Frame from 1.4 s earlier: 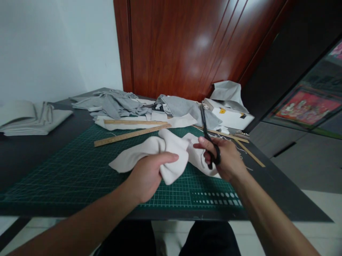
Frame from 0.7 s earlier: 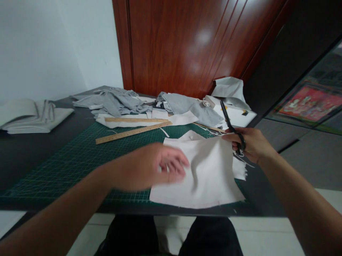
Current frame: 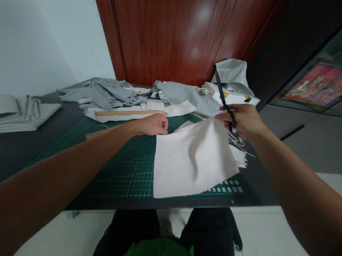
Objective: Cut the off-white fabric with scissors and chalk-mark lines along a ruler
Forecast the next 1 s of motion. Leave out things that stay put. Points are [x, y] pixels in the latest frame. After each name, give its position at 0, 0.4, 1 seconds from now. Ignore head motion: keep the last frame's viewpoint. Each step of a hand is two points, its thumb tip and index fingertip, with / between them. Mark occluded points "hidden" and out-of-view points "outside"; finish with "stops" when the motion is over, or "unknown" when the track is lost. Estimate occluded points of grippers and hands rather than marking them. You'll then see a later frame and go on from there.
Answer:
black scissors: [225, 104] [213, 94] hidden
left hand: [164, 136]/[164, 134] [163, 127]/[160, 124] [184, 131]/[180, 127]
right hand: [213, 117]/[219, 111] [199, 104]/[206, 102] unknown

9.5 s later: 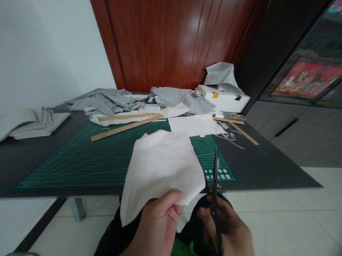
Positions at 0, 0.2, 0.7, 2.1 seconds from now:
black scissors: [215, 198] [215, 197] [217, 198] [214, 166]
off-white fabric piece: [162, 169] [160, 163] [160, 157] [166, 178]
left hand: [184, 190]/[177, 180] [186, 187]/[177, 173] [175, 167]/[189, 171] outside/[216, 234]
right hand: [199, 202]/[205, 199] [198, 204]/[205, 200] [201, 202]/[207, 198] [197, 169]/[204, 173]

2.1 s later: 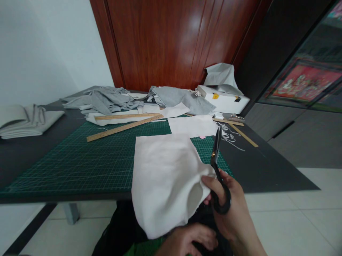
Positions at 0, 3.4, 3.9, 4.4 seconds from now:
black scissors: [217, 169] hidden [200, 189] hidden
off-white fabric piece: [167, 181] [156, 150] [158, 154] [157, 155]
left hand: outside/[217, 239] [189, 145]/[180, 137] [184, 157]/[188, 155] [187, 154]/[194, 157]

